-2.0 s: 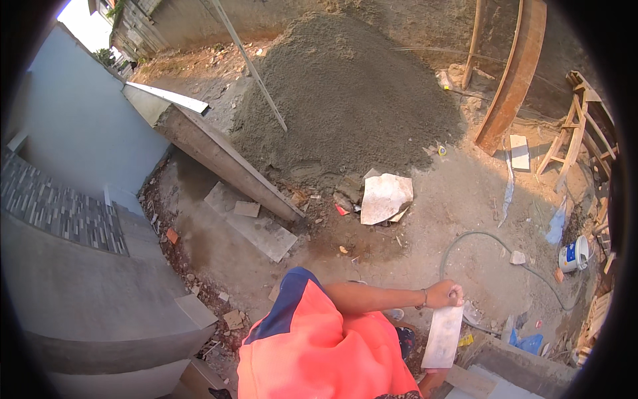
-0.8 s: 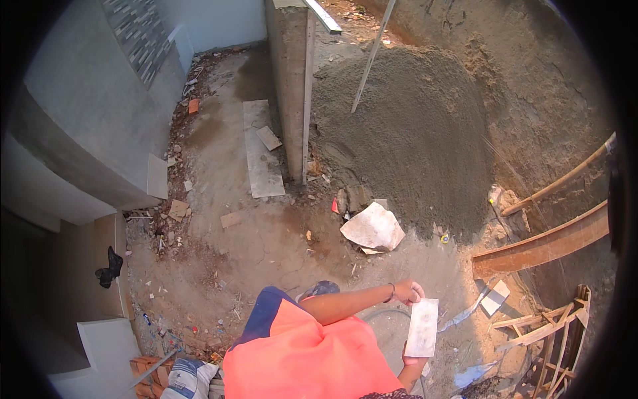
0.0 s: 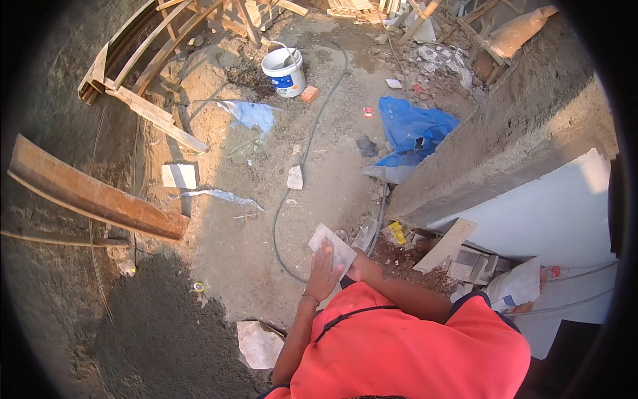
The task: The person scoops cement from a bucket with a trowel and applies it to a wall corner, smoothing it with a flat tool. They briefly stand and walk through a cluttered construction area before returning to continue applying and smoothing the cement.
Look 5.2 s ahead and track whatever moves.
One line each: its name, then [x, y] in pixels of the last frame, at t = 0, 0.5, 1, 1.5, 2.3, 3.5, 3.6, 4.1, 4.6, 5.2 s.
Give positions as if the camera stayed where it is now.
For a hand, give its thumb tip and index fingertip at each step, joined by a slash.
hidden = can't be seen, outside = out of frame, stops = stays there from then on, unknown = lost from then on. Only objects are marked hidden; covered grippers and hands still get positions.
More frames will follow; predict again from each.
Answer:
flat rectangular plastering trowel: [332, 249] [359, 142] [368, 39] [427, 52] [505, 87] [554, 153] [555, 153] [575, 173] [588, 188] [592, 186]
left hand: [343, 266]/[332, 244] [344, 125]/[346, 128] [354, 35]/[356, 35] [404, 30]/[408, 30] [444, 47]/[443, 49] [525, 95]/[525, 97] [535, 105]/[534, 106] [568, 141]/[568, 141] [568, 140]/[566, 141] [587, 156]/[587, 156]
right hand: [341, 244]/[331, 246] [363, 133]/[355, 136] [372, 37]/[369, 39] [429, 53]/[433, 57] [507, 87]/[507, 91] [556, 153]/[555, 156] [557, 153]/[555, 156] [564, 166]/[563, 169] [589, 187]/[588, 190] [592, 187]/[591, 187]

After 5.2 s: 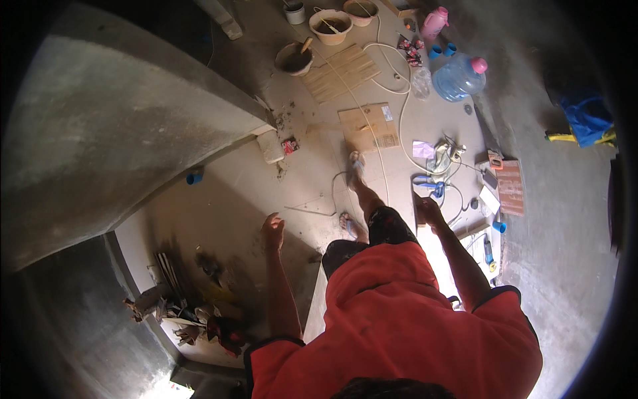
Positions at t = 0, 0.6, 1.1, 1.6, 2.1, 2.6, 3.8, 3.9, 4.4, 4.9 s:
flat rectangular plastering trowel: [415, 207] [303, 137] [276, 138] [268, 126] [271, 130] [265, 120] [277, 127] [268, 118] [268, 119] [267, 113]
left hand: [283, 225]/[278, 217] [261, 146]/[245, 142] [267, 134]/[253, 131] stops
right hand: [417, 205]/[414, 205] [305, 136]/[305, 133] [280, 144]/[279, 134] [271, 134]/[270, 123] [275, 137]/[273, 127] [269, 129]/[268, 120] [282, 132]/[281, 125] [274, 125]/[272, 116] [271, 121]/[271, 115] [271, 118]/[271, 112]

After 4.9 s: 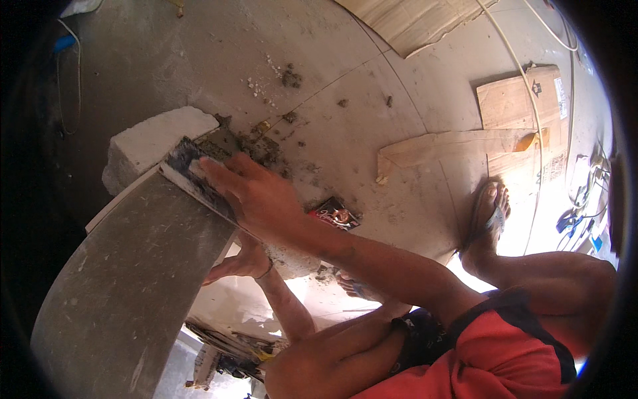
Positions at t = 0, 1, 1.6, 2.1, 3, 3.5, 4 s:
flat rectangular plastering trowel: [199, 180] [229, 165] [294, 195] [286, 168] [235, 165] [299, 170] [361, 128]
left hand: [240, 212]/[189, 278] [245, 217]/[196, 278] [245, 215]/[193, 277] [247, 214]/[189, 275] [246, 214]/[188, 274] [250, 213]/[185, 266] [251, 222]/[188, 268]
right hand: [227, 189]/[211, 161] [243, 162]/[232, 138] [307, 193]/[302, 165] [295, 168]/[292, 148] [242, 160]/[237, 139] [305, 169]/[302, 149] [380, 126]/[361, 119]

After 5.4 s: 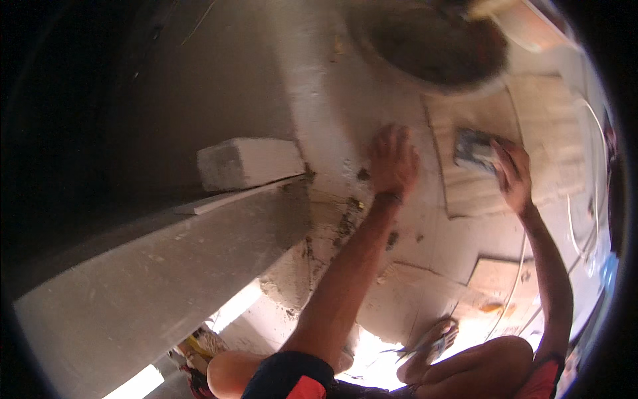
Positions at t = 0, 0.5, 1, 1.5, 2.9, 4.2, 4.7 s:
flat rectangular plastering trowel: [480, 152] [491, 159] [487, 163] [490, 153] [484, 138] [366, 252] [334, 267]
left hand: [412, 150]/[404, 129] [424, 154]/[409, 124] [424, 155]/[411, 125] [422, 154]/[407, 123] [202, 349]/[198, 342] [314, 325]/[317, 322] [326, 324]/[330, 319]
right hand: [502, 165]/[497, 142] [506, 163]/[510, 144] [507, 165]/[512, 145] [503, 161]/[508, 144] [499, 149]/[506, 131] [371, 257]/[375, 244] [343, 267]/[341, 254]

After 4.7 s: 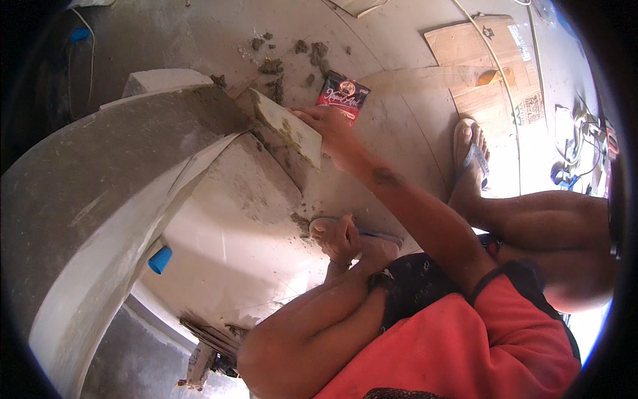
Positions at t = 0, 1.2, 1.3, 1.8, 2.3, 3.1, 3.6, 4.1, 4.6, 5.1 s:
flat rectangular plastering trowel: [286, 128] [282, 82] [291, 77] [286, 70] [290, 77] [285, 126] [275, 130] [279, 130] [282, 108] [279, 93]
right hand: [293, 117]/[285, 113] [292, 93]/[284, 79] [289, 88]/[284, 71] [278, 90]/[294, 69] [296, 77]/[289, 79] [292, 116]/[283, 116] [280, 118]/[271, 120] [280, 120]/[271, 121] [286, 116]/[287, 100] [283, 90]/[279, 72]

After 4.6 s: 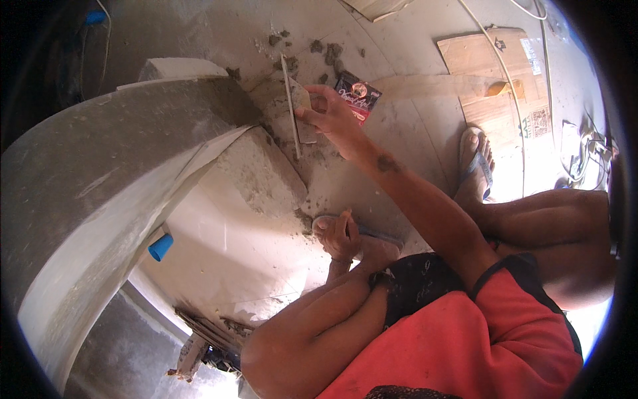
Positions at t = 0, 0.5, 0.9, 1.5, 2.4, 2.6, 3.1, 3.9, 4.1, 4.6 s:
flat rectangular plastering trowel: [294, 105] [293, 89] [247, 160] [244, 126] [289, 78] [274, 138] [236, 141] [220, 129] [228, 125] [273, 105]
left hand: [347, 218]/[347, 211] [348, 221]/[347, 215] [255, 197]/[213, 211] [231, 146]/[169, 194] [235, 146]/[168, 194] [236, 145]/[168, 191] [230, 142]/[170, 198] [234, 144]/[170, 193] [232, 145]/[169, 202] [239, 135]/[165, 188]
right hand: [297, 112]/[300, 97] [297, 87]/[294, 69] [259, 154]/[251, 134] [256, 124]/[244, 108] [296, 72]/[291, 57] [293, 143]/[277, 120] [257, 152]/[239, 125] [241, 136]/[228, 108] [241, 128]/[233, 107] [281, 101]/[277, 94]

